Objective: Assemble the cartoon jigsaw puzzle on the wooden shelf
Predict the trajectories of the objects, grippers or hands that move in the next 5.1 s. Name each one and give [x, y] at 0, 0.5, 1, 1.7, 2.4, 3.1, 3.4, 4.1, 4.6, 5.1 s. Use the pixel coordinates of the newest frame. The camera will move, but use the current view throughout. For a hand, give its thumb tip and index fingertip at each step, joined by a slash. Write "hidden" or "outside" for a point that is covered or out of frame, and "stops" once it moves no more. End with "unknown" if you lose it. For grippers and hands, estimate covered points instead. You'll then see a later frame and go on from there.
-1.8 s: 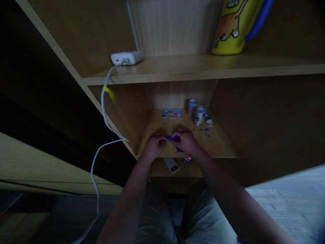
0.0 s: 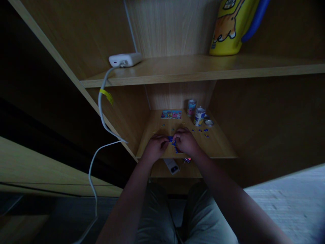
right hand: [176, 137]/[172, 142] [176, 137]/[172, 140] [177, 137]/[172, 139] [172, 140]/[171, 139] stops

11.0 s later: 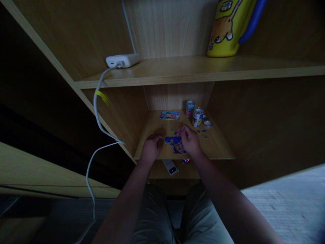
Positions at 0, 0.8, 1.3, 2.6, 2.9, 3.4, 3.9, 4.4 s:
left hand: [160, 140]/[165, 139] [160, 143]/[167, 144] [159, 140]/[164, 140] [154, 138]/[158, 138] [157, 139]/[161, 139] stops
right hand: [182, 128]/[178, 132] [208, 127]/[204, 132] [217, 129]/[210, 135] [199, 136]/[201, 137] [199, 137]/[199, 135] [195, 138]/[196, 136] [197, 137]/[197, 138] [200, 135]/[199, 134]

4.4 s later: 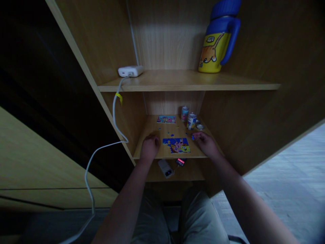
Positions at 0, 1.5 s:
small blue jigsaw piece: [193, 137] [170, 140]
left hand: [156, 141]/[159, 142] [161, 144]/[166, 146]
right hand: [194, 136]/[193, 136] [169, 140]/[170, 140]

